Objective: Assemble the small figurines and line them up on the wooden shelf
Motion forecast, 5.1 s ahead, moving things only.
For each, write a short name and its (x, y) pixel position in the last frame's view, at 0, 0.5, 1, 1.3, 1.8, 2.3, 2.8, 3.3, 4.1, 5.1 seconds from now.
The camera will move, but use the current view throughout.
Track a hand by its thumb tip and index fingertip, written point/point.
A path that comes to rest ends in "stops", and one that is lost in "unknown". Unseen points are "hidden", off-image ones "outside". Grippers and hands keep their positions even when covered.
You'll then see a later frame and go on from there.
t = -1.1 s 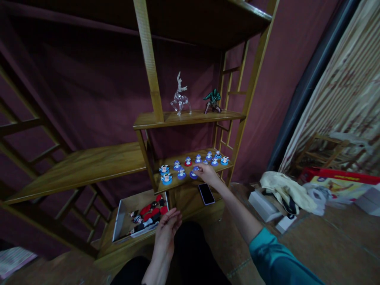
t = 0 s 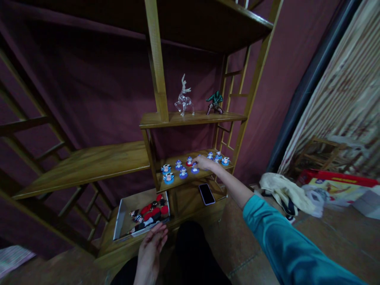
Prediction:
left hand: (162, 233)/(161, 225) (161, 233)/(159, 226) (161, 234)/(159, 227) (162, 234)/(161, 226) (162, 236)/(162, 229) (162, 238)/(162, 230) (165, 238)/(164, 230) (164, 239)/(163, 231) (159, 248)/(158, 240) unknown
right hand: (195, 168)/(190, 166) (196, 168)/(192, 166) (202, 156)/(197, 155) (208, 161)/(202, 159) (209, 165)/(203, 163) (216, 156)/(212, 154) (219, 161)/(214, 161) (211, 158)/(208, 156) (198, 168)/(193, 165) (196, 198)/(190, 195)

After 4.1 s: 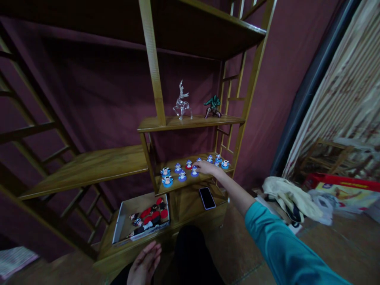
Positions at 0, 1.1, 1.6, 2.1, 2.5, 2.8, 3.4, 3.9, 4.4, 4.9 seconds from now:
right hand: (197, 171)/(192, 168) (194, 201)/(188, 198) (199, 172)/(196, 167) (195, 171)/(191, 167) (195, 171)/(191, 167) (196, 172)/(191, 167) (194, 176)/(191, 165) (171, 221)/(166, 219) (153, 224)/(148, 222) (146, 225)/(143, 223)

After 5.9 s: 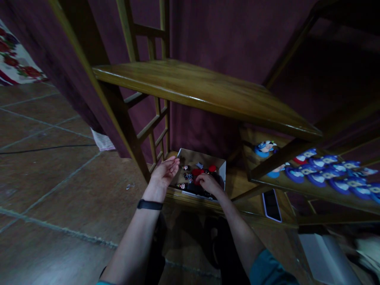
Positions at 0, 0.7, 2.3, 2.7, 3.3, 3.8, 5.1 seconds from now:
left hand: (175, 162)/(174, 157) (175, 161)/(174, 157) (186, 179)/(187, 176) (184, 173)/(183, 172) (185, 172)/(184, 169) (185, 174)/(186, 171) (183, 179)/(183, 180)

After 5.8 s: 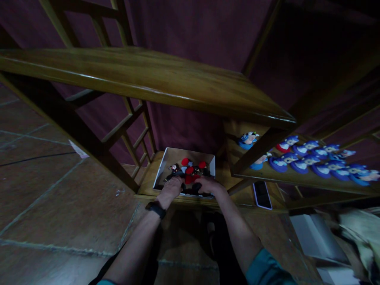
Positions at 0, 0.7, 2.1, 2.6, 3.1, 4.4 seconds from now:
small black figurine with white markings: (197, 186) (193, 176) (196, 169) (196, 171) (196, 171) (189, 167)
left hand: (182, 188)/(185, 184) (176, 185)/(180, 183) (166, 169)/(166, 168) unknown
right hand: (200, 194)/(194, 186) (194, 178)/(191, 179) (198, 170)/(194, 166) (201, 178)/(200, 179) (192, 185)/(193, 181) (186, 171)/(186, 172)

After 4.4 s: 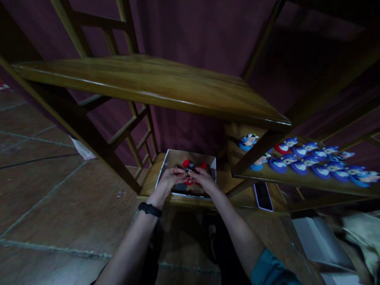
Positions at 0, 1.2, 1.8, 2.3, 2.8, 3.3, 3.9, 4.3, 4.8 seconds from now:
black round base: hidden (184, 186) (186, 173) (185, 170) (186, 168) (186, 166) stops
small black figurine with white markings: (191, 168) (197, 167) (194, 166) (194, 164) (195, 163) stops
left hand: (188, 175)/(186, 173) (183, 190)/(183, 184) (189, 179)/(188, 171) (187, 177)/(186, 164) (185, 172)/(186, 162) (183, 168)/(185, 164) (183, 168)/(184, 165) stops
right hand: (188, 172)/(188, 173) (194, 169)/(196, 166) (194, 167)/(195, 167) (192, 166)/(193, 164) (194, 164)/(195, 164) stops

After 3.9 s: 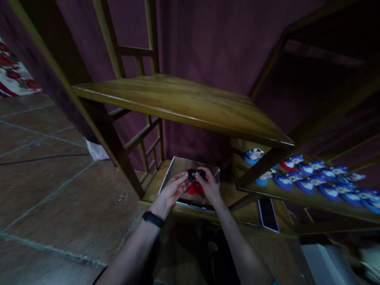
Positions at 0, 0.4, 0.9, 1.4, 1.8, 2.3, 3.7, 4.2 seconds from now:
black-haired figurine in dark outfit: hidden hidden hidden hidden hidden hidden (180, 178) (184, 171)
small black figurine with white markings: (201, 173) (201, 174) (202, 174) (202, 174) (201, 175) (201, 176) (190, 171) (194, 175)

